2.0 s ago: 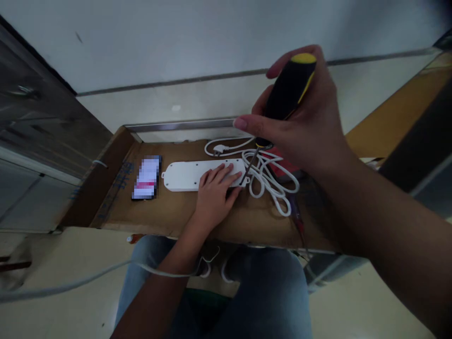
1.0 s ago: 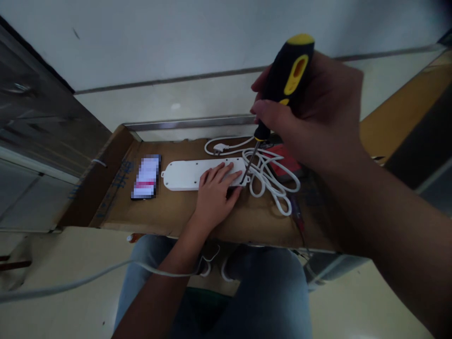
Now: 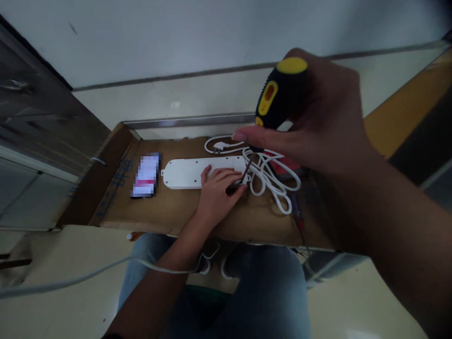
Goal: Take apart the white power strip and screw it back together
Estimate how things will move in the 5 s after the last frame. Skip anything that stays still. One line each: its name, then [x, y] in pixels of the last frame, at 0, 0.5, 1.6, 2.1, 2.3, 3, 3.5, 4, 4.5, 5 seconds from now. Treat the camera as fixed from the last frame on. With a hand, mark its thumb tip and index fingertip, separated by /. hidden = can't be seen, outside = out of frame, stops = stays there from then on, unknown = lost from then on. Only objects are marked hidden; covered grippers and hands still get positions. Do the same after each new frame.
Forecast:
black and yellow screwdriver: [274, 104] [270, 99] [274, 100] [276, 97] [259, 99] [280, 95] [278, 98] [265, 105] [267, 107] [271, 105]
right hand: [232, 140]/[279, 107] [256, 133]/[246, 83] [248, 129]/[254, 87] [255, 124]/[247, 93] [240, 132]/[251, 107] [242, 130]/[252, 103] [235, 127]/[248, 128] [246, 145]/[248, 131] [247, 140]/[257, 138] [251, 132]/[259, 132]

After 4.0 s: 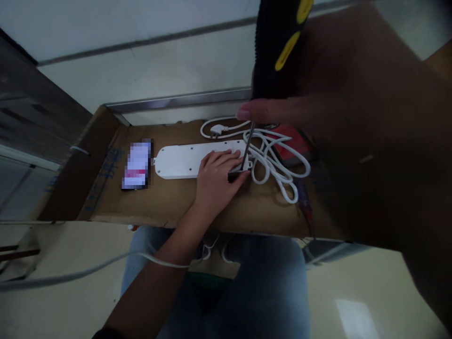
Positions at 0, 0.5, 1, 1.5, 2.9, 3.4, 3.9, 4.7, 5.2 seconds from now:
black and yellow screwdriver: [274, 58] [276, 62] [283, 56] [323, 12] [248, 73] [245, 83] [242, 77] [236, 65] [240, 67]
left hand: [247, 171]/[244, 163] [247, 171]/[245, 162] [247, 171]/[245, 161] [237, 169]/[236, 169] [233, 206]/[238, 193] [239, 171]/[238, 158] [231, 167]/[237, 164] [234, 163]/[234, 165] [236, 162]/[229, 166]
right hand: [247, 121]/[250, 102] [249, 115]/[261, 111] [254, 101]/[265, 102] [275, 46]/[283, 48] [222, 125]/[234, 119] [216, 142]/[237, 125] unknown

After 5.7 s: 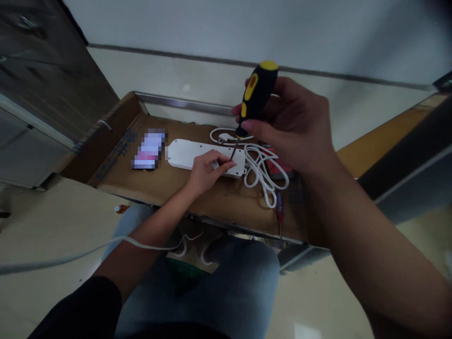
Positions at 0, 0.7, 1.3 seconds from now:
black and yellow screwdriver: [254, 102] [249, 100] [265, 96]
right hand: [237, 130]/[245, 96] [230, 135]/[243, 126] [233, 136]/[251, 111]

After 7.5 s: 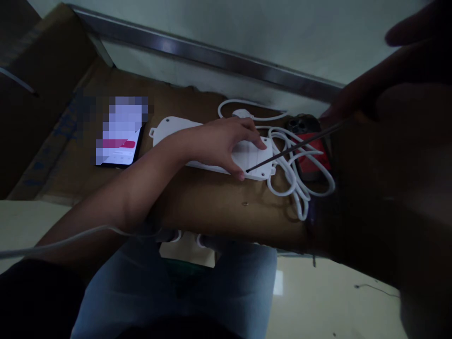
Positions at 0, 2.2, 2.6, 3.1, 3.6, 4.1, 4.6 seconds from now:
small metal screw: hidden [242, 191] [224, 198] stops
left hand: [240, 177]/[263, 150] [259, 200]/[254, 195] [266, 148]/[270, 134] [271, 132]/[274, 132] [271, 133]/[272, 134] [280, 132]/[278, 135] [293, 128]/[294, 124]

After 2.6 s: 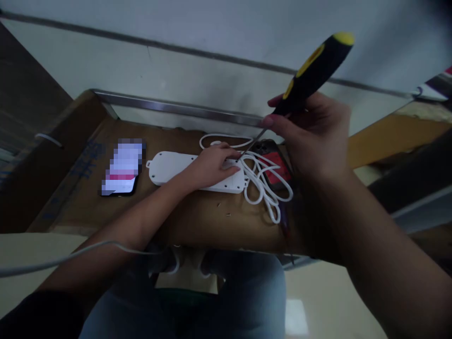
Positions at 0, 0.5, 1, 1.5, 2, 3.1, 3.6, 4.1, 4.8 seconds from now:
black and yellow screwdriver: [302, 87] [296, 83] [304, 92] [296, 85] [296, 78] [306, 79] [298, 78] [304, 77] [310, 84]
left hand: [238, 168]/[241, 158] [240, 157]/[244, 156] [240, 157]/[243, 157] [246, 157]/[246, 158] [252, 153]/[255, 150] [252, 156]/[246, 155] [251, 152]/[247, 152] [246, 156]/[246, 155] [249, 158]/[245, 154]
right hand: [263, 123]/[272, 106] [264, 124]/[277, 97] [258, 129]/[272, 100] [258, 125]/[272, 88] [260, 111]/[276, 87] [255, 117]/[265, 99] [259, 118]/[270, 87] [259, 121]/[271, 90] [254, 121]/[265, 107]

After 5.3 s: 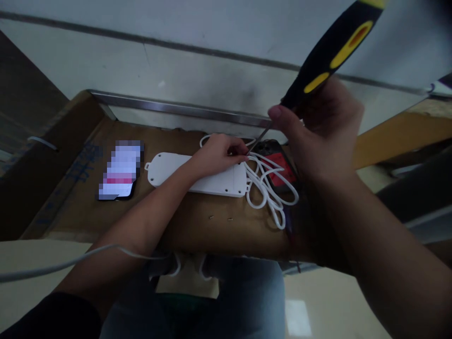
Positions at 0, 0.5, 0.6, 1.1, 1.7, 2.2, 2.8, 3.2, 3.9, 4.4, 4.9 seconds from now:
black and yellow screwdriver: [316, 73] [312, 67] [313, 69] [307, 62] [312, 60] [316, 62] [310, 63] [312, 72] [310, 68] [313, 67] [318, 69]
left hand: [247, 159]/[245, 158] [247, 159]/[246, 160] [248, 159]/[247, 159] [247, 158]/[245, 158] [249, 157]/[246, 160] [249, 157]/[246, 159] [248, 158]/[245, 160] [248, 159]/[243, 160] [250, 159]/[242, 159] [239, 160]/[244, 158] [234, 174]/[238, 162]
right hand: [267, 113]/[290, 108] [272, 114]/[287, 81] [267, 115]/[283, 87] [272, 113]/[287, 76] [274, 114]/[291, 75] [277, 112]/[296, 72] [270, 118]/[290, 82] [275, 115]/[285, 86] [266, 120]/[290, 101] [273, 114]/[276, 110] [278, 112]/[279, 115]

